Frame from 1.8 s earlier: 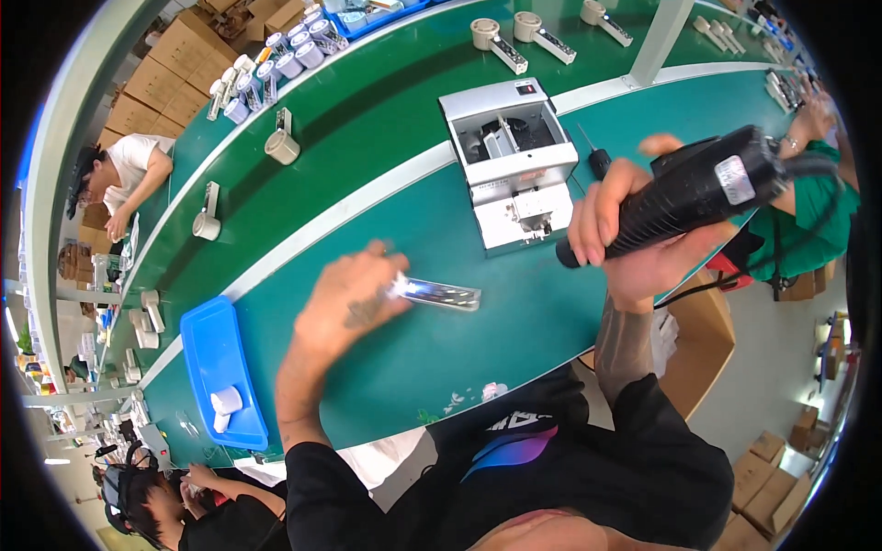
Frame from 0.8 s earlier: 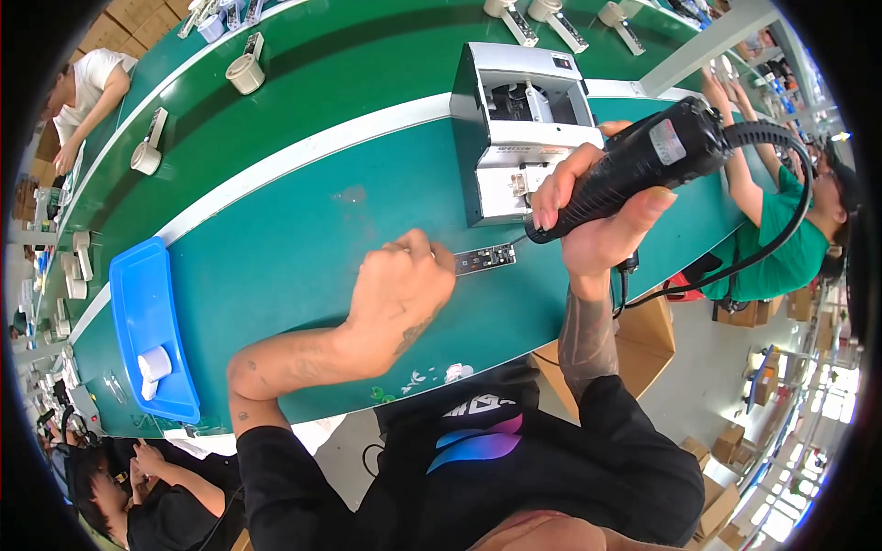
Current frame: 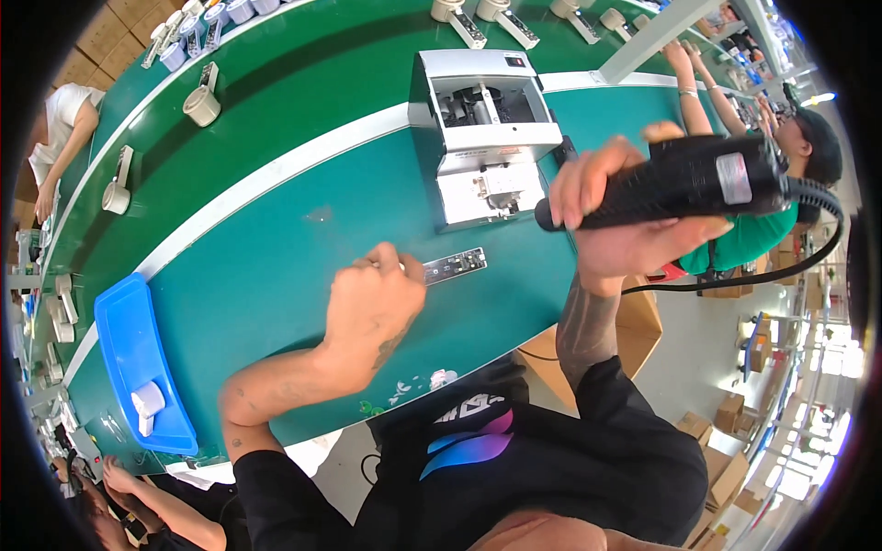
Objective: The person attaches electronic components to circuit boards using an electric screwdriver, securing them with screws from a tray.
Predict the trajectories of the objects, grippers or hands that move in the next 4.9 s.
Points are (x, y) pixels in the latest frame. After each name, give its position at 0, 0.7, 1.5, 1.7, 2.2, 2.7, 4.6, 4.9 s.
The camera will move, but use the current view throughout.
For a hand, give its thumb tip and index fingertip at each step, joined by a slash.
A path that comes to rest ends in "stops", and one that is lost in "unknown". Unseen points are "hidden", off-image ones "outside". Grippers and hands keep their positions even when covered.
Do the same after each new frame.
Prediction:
black electric screwdriver: (668, 182) (596, 176) (611, 201) (615, 205) (609, 234) (658, 155) (611, 131) (568, 192)
left hand: (406, 290)/(392, 270) (409, 288)/(394, 268) (407, 290)/(394, 269) (407, 290)/(393, 270) (406, 290)/(393, 272) (423, 302)/(411, 260) (406, 314)/(413, 258) (407, 310)/(414, 259)
right hand: (730, 236)/(618, 123) (661, 208)/(555, 137) (676, 238)/(582, 147) (679, 241)/(585, 148) (659, 299)/(577, 196) (724, 224)/(619, 81) (677, 162)/(568, 87) (654, 234)/(511, 138)

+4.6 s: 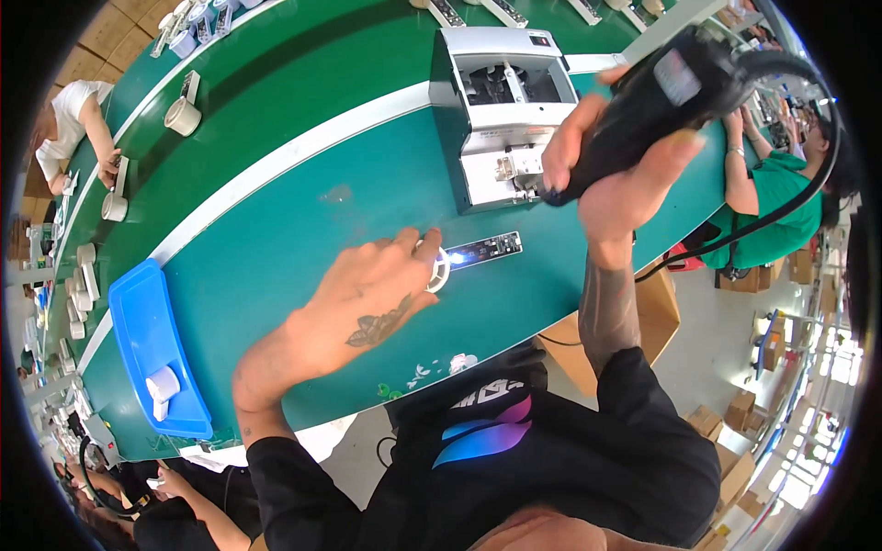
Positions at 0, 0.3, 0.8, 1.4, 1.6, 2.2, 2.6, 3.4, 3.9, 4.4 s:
black electric screwdriver: (645, 117) (601, 180) (589, 187) (649, 222) (715, 143) (654, 109) (682, 127) (688, 124) (671, 111) (649, 186)
right hand: (715, 157)/(598, 68) (688, 230)/(539, 119) (678, 227)/(531, 128) (746, 298)/(645, 141) (775, 250)/(712, 106) (738, 158)/(611, 48) (764, 206)/(638, 49) (760, 188)/(637, 46) (741, 172)/(607, 51) (738, 245)/(600, 103)

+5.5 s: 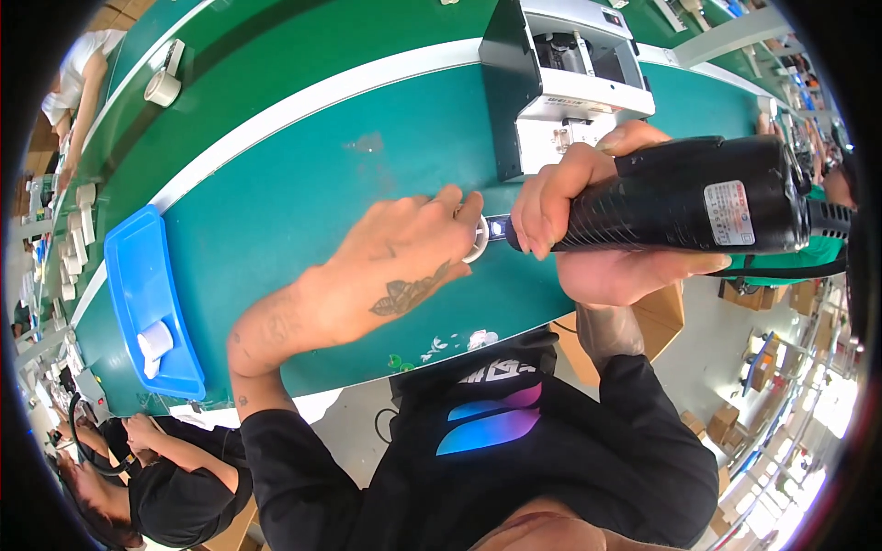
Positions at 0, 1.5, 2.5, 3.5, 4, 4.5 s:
black electric screwdriver: (668, 197) (706, 195) (722, 145) (765, 135) (728, 156) (696, 181)
white handheld fan with exposed circuit board: (493, 230) outside stops
white handheld fan with exposed circuit board: hidden outside (489, 235) stops
left hand: (456, 266)/(477, 213) outside (451, 258)/(435, 236) (459, 260)/(438, 232) stops
right hand: (732, 287)/(596, 119) (749, 227)/(696, 167) (776, 207)/(659, 81) (816, 220)/(698, 48) (789, 223)/(667, 83) (750, 244)/(629, 115)

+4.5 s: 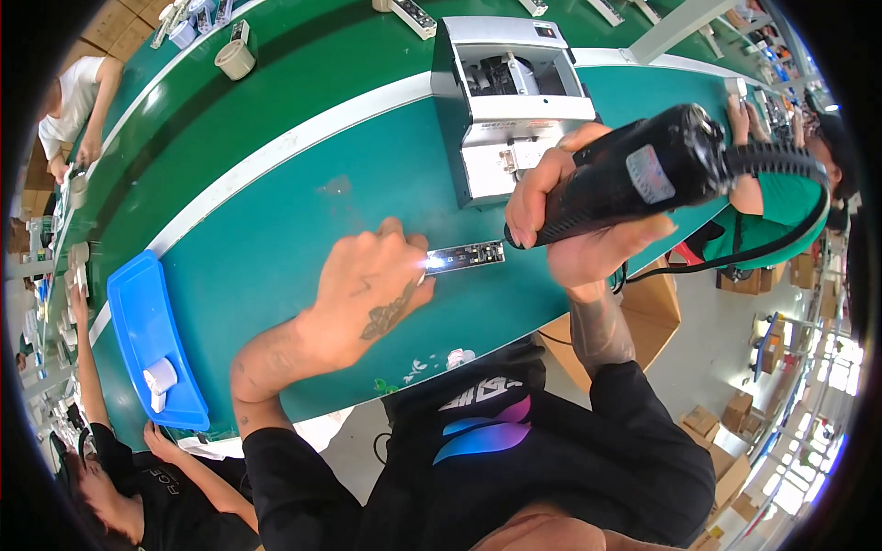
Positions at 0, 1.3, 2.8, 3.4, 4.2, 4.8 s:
black electric screwdriver: (620, 179) (692, 205) (633, 190) (634, 264) (699, 131) (750, 181)
white handheld fan with exposed circuit board: (444, 260) (441, 260) (445, 259) (444, 260) (463, 251) (464, 251)
left hand: (427, 287)/(408, 262) (424, 278)/(402, 261) (429, 281)/(405, 260) (431, 280)/(407, 261) (442, 289)/(425, 226) (435, 294)/(422, 233)
right hand: (684, 230)/(553, 128) (759, 271)/(672, 139) (713, 236)/(598, 143) (697, 323)/(603, 218) (787, 207)/(657, 54) (818, 299)/(732, 138)

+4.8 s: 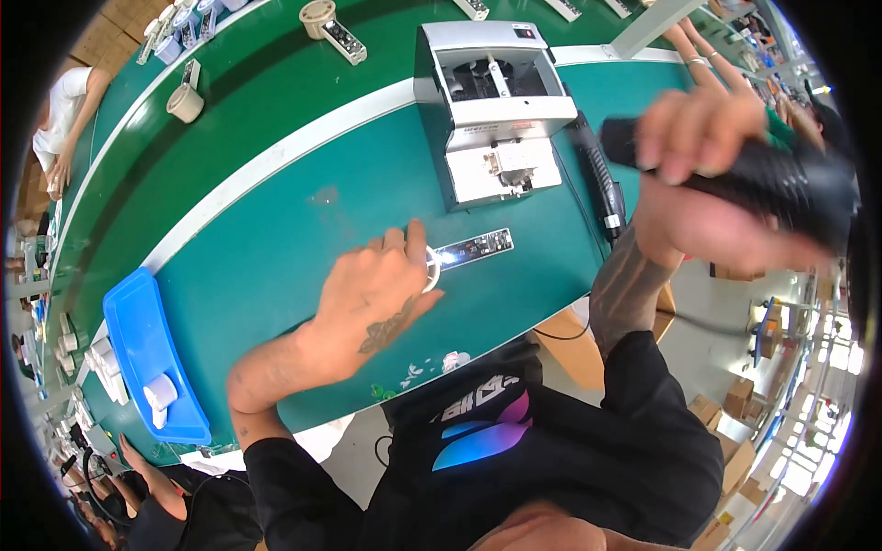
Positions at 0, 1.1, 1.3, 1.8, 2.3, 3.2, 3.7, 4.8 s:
black electric screwdriver: (730, 168) (538, 135) (534, 145) (696, 196) (635, 95) (686, 133) (681, 161) hidden
left hand: (426, 300)/(410, 241) (423, 295)/(409, 235) (421, 297)/(406, 238) (422, 295)/(405, 245) (426, 294)/(410, 234) (423, 293)/(410, 235) (423, 296)/(410, 239) (428, 284)/(417, 220)
right hand: (809, 280)/(708, 126) (629, 182)/(447, 114) (618, 198)/(442, 133) (725, 251)/(611, 119) (732, 151)/(561, 52) (764, 220)/(647, 55) (761, 223)/(653, 87) unknown

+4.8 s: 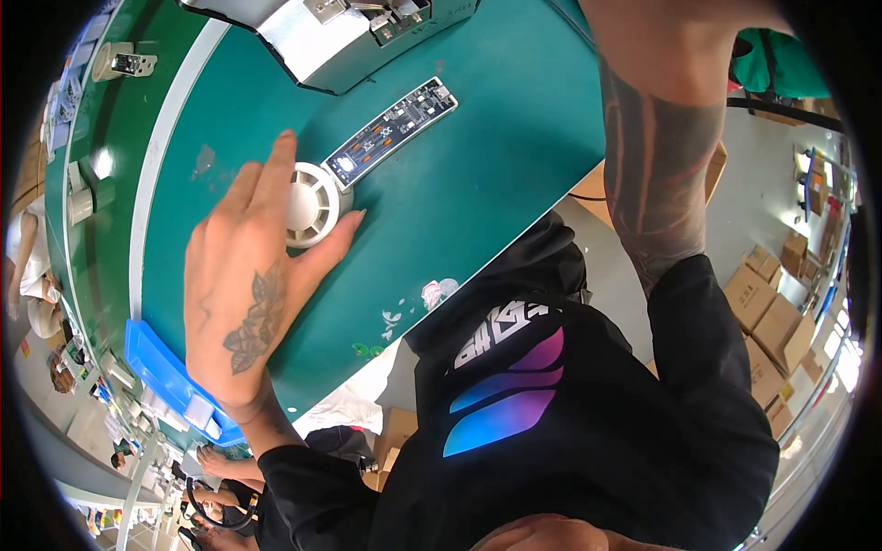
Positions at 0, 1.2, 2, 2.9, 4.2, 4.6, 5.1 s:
black electric screwdriver: hidden hidden outside hidden hidden (114, 204) hidden
white handheld fan with exposed circuit board: (353, 161) (346, 168) (349, 164) (358, 153) (355, 166) (361, 170) (154, 226)
left hand: (341, 214)/(287, 137) (337, 221)/(287, 160) (345, 226)/(290, 160) (345, 220)/(291, 160) (354, 221)/(298, 164) (356, 218)/(304, 177) (150, 277)/(139, 237)

